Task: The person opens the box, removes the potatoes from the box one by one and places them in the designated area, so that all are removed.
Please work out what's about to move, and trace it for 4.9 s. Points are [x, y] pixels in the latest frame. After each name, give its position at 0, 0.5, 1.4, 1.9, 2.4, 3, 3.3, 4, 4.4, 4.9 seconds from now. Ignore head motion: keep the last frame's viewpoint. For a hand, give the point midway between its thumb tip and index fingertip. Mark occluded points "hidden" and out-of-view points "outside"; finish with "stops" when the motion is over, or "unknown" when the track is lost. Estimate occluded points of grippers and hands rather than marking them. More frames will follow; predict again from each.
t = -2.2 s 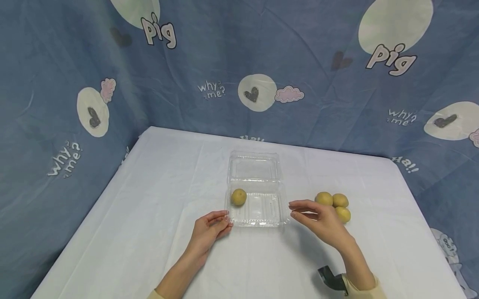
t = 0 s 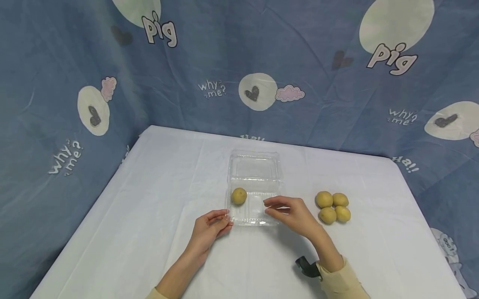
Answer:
right hand: [258, 207] [251, 207] [239, 200] [234, 197] [231, 195] [231, 194] [231, 196] stops

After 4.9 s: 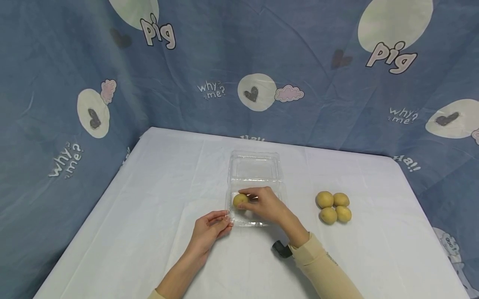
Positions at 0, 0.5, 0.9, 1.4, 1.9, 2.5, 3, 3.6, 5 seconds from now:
small yellow potato: [240, 202] [242, 203] [245, 203] [248, 203] [251, 204] [255, 206] [258, 208] [264, 210] [276, 217]
right hand: [232, 199] [234, 200] [236, 200] [239, 201] [242, 202] [247, 203] [250, 206] [255, 208] [269, 214]

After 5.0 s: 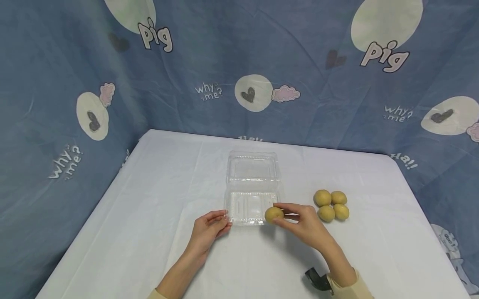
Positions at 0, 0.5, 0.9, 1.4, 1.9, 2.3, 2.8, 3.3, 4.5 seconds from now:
small yellow potato: [274, 215] [279, 215] [285, 216] [291, 220] [294, 221] [298, 223] [304, 224] [309, 225] [319, 230]
right hand: [267, 213] [271, 213] [277, 214] [283, 217] [287, 219] [291, 221] [297, 221] [302, 222] [312, 225]

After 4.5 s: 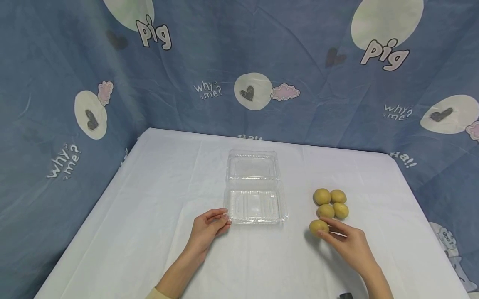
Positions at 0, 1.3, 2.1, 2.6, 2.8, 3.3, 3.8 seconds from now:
small yellow potato: [319, 228] [329, 228] [335, 226] stops
right hand: [311, 224] [321, 223] [326, 220] [328, 221] [329, 220] [330, 220] [340, 221]

